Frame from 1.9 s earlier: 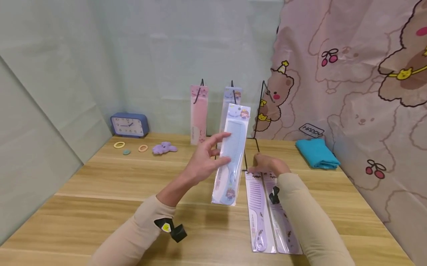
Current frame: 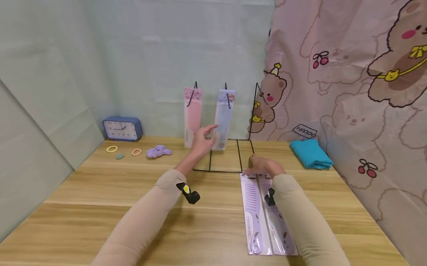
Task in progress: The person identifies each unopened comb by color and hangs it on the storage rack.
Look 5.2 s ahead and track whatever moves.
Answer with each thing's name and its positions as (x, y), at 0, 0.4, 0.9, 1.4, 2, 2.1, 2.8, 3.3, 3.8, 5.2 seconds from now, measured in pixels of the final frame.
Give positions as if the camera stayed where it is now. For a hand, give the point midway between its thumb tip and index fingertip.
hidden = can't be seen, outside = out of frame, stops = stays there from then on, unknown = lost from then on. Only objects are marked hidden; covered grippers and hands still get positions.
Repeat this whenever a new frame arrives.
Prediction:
packaged purple comb: hidden hidden hidden hidden (298, 212) (298, 212) (300, 211) (303, 181) (282, 152) (256, 127)
left hand: (209, 131) (201, 154) (203, 163) (205, 167) stops
right hand: (239, 170) (239, 169) (239, 170) (239, 166) (276, 173) (281, 179) (287, 197) (298, 167) (280, 149) (252, 127)

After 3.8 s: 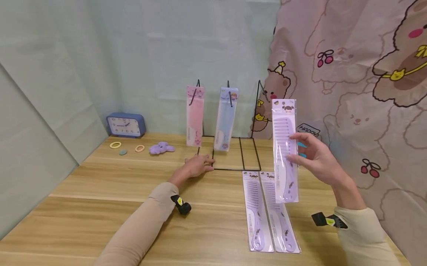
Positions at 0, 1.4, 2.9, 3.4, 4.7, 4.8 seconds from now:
packaged purple comb: (285, 151) (259, 125) (255, 120) stops
packaged purple comb: (278, 210) (278, 210) (278, 210) (278, 210) (299, 183) (299, 175)
right hand: (283, 148) (255, 125) (271, 180) (268, 184) (293, 166) (294, 162)

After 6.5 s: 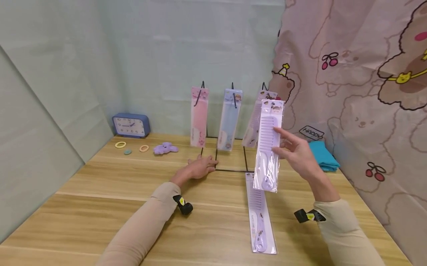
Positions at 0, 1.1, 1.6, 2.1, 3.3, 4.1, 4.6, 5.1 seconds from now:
packaged purple comb: (268, 146) (261, 126) (263, 121) stops
packaged purple comb: (260, 211) (260, 211) (260, 211) (260, 211) (260, 211) (266, 211) (267, 181) (272, 154)
right hand: (266, 137) (259, 126) (260, 132) (264, 146) (248, 188) (255, 186) (257, 162) (271, 141)

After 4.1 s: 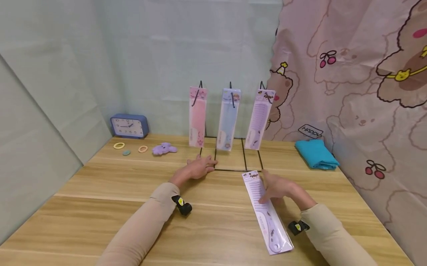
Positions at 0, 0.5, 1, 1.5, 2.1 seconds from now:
packaged purple comb: (266, 211) (266, 181) (271, 154) (266, 148) (264, 132)
right hand: (254, 186) (256, 161) (269, 140) (264, 135) (261, 127)

